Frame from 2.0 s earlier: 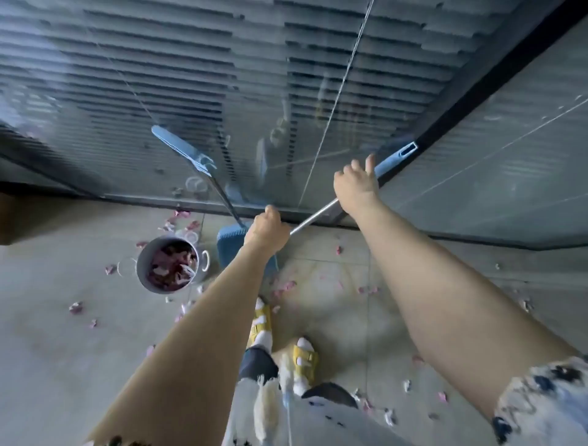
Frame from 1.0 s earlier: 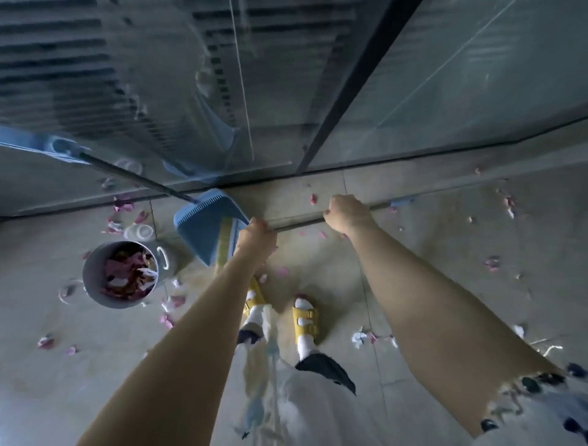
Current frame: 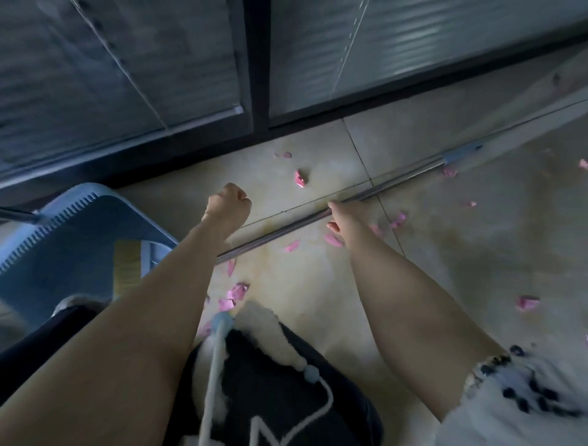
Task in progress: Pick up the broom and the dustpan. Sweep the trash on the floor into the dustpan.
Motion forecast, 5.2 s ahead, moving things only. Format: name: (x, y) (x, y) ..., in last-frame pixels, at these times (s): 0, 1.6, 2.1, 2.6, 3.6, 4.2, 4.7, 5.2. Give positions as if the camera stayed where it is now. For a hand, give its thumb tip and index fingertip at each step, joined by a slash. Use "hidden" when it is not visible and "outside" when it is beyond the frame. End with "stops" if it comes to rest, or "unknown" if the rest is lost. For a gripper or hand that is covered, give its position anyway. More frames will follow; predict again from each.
blue long-handled dustpan: (73, 253) hidden hidden hidden hidden hidden hidden outside

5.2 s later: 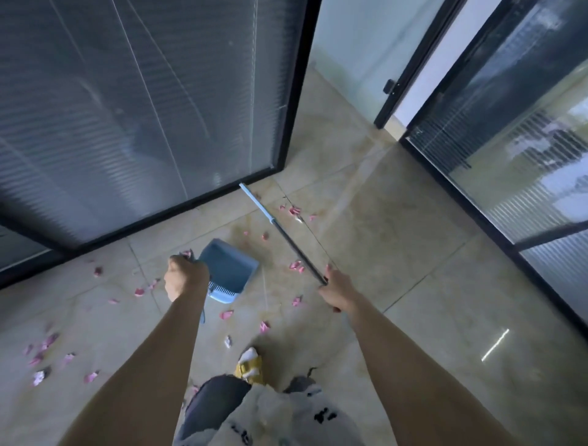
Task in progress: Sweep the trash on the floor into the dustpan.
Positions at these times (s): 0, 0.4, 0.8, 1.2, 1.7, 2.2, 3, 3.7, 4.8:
blue broom with metal handle: (296, 248) (300, 205) (305, 180) (318, 196) (362, 241) (362, 236) (381, 262) (384, 311) (391, 304)
blue long-handled dustpan: (226, 270) (241, 235) (261, 209) (270, 213) (283, 256) (281, 262) (291, 307) (329, 399) (383, 396)
pile of pink and white scraps: (297, 267) (297, 267) (297, 267) (297, 267) (297, 267) (297, 267) (297, 267) (321, 315) (493, 330)
left hand: (191, 266)/(188, 265) (215, 239)/(211, 239) (246, 230)/(239, 230) (262, 243)/(253, 243) (290, 292)/(277, 290) (294, 318)/(281, 316) (308, 354)/(294, 353) (359, 439)/outside outside
right hand: (323, 289)/(324, 285) (324, 230)/(325, 227) (329, 192)/(325, 191) (345, 206)/(340, 204) (395, 258)/(390, 264) (375, 251)/(373, 249) (403, 279)/(403, 283) (423, 318)/(418, 318) (434, 302)/(419, 302)

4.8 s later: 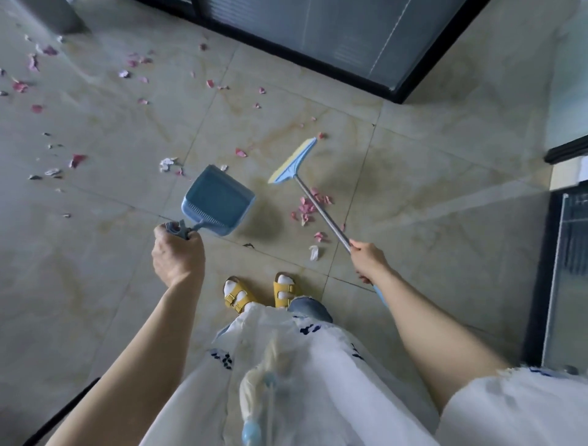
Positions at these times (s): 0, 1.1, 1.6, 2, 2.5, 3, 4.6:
blue broom with metal handle: (322, 211) (378, 227) (368, 271) (365, 290) (306, 273) (276, 273) (227, 242)
blue long-handled dustpan: (217, 201) (270, 230) (285, 256) (268, 246) (245, 238) (233, 241) (189, 240)
pile of pink and white scraps: (311, 208) (311, 208) (343, 246) (321, 248) (294, 240) (235, 232) (186, 231)
left hand: (186, 233)/(174, 230) (224, 230)/(224, 222) (231, 248)/(230, 236) (214, 230)/(213, 222) (203, 214)/(205, 202) (201, 223)/(205, 212) (140, 235)/(143, 223)
right hand: (354, 246)/(347, 240) (393, 270)/(386, 264) (392, 310)/(386, 310) (375, 335)/(370, 330) (289, 299)/(290, 303) (288, 299)/(287, 302) (246, 253)/(244, 256)

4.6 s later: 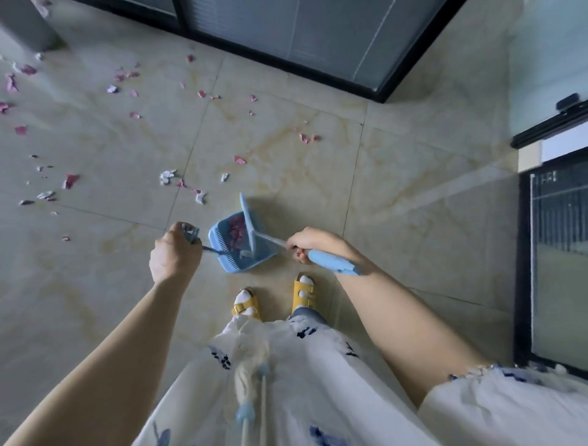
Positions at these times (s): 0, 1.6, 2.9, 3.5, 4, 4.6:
blue broom with metal handle: (275, 240) (281, 104) (105, 170) (225, 169) (287, 137) (274, 153)
blue long-handled dustpan: (237, 243) (186, 32) outside (56, 157) (131, 137) (170, 140)
pile of pink and white scraps: (237, 234) (178, 27) outside (31, 145) (115, 125) (158, 125)
left hand: (193, 242)/(192, 231) (160, 73)/(153, 80) outside (46, 207)/(36, 213) (107, 172)/(99, 172) (129, 172)/(123, 168)
right hand: (293, 249)/(294, 251) (280, 130)/(284, 122) (142, 176)/(145, 180) (259, 180)/(260, 179) (318, 157)/(321, 156) (284, 179)/(284, 182)

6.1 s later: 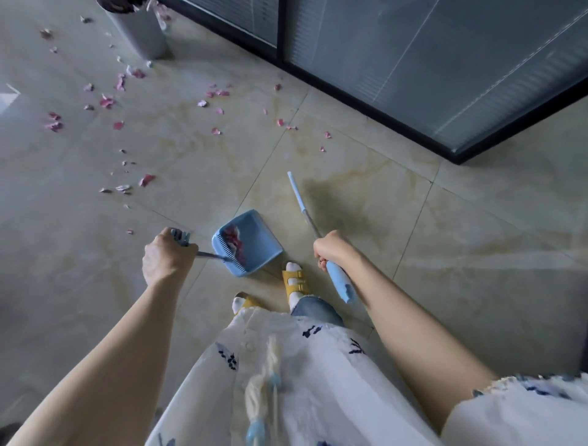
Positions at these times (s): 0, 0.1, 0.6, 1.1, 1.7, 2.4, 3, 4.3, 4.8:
blue broom with metal handle: (312, 226) (297, 243) (263, 234) (289, 189) (299, 118) (231, 19) (222, 20) (295, 57) (324, 69)
blue long-handled dustpan: (246, 244) (245, 244) (231, 252) (203, 214) (224, 115) (163, 20) outside outside outside
pile of pink and white scraps: (231, 241) (232, 243) (218, 253) (189, 214) (213, 117) (151, 22) outside outside outside
left hand: (191, 248)/(183, 242) (195, 250)/(187, 244) (181, 245)/(181, 251) (168, 217)/(169, 222) (179, 121)/(180, 129) (133, 27)/(132, 42) outside/(91, 10) outside/(148, 6) (158, 3)/(156, 9)
right hand: (321, 252)/(317, 253) (302, 262)/(299, 261) (282, 245)/(281, 249) (298, 216)/(298, 216) (328, 142)/(326, 143) (251, 44)/(260, 46) (247, 29)/(248, 39) (318, 70)/(318, 77) (362, 82)/(356, 86)

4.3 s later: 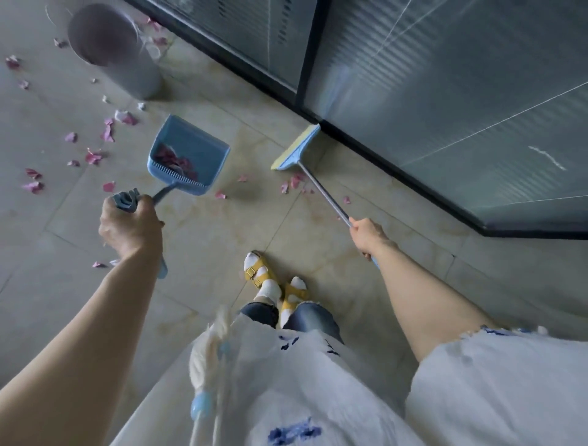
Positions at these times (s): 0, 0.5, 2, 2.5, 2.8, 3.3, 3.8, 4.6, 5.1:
blue broom with metal handle: (324, 194) (362, 231) (332, 236) (386, 284) (411, 266) (459, 257) (408, 290) (416, 266) (382, 316)
blue long-handled dustpan: (187, 156) (170, 178) (275, 192) (282, 193) (297, 195) (317, 212) (322, 233) (301, 259) (279, 274)
pile of pink and white scraps: (175, 162) (158, 185) (263, 196) (270, 196) (284, 197) (305, 214) (310, 232) (289, 256) (266, 269)
small pile of pink scraps: (295, 184) (295, 184) (295, 184) (356, 237) (370, 233) (370, 233) (376, 244) (343, 257) (343, 257)
left hand: (136, 197)/(137, 197) (150, 219)/(148, 225) (235, 232)/(232, 234) (250, 226)/(244, 224) (262, 224)/(253, 223) (273, 239)/(264, 239) (274, 258)/(270, 255) (240, 287)/(233, 279) (228, 274)/(225, 271)
right hand: (353, 225)/(352, 220) (410, 274)/(400, 261) (363, 264)/(359, 256) (410, 332)/(404, 319) (440, 319)/(441, 308) (478, 302)/(476, 301) (418, 333)/(409, 330) (418, 296)/(413, 296) (403, 358)/(394, 357)

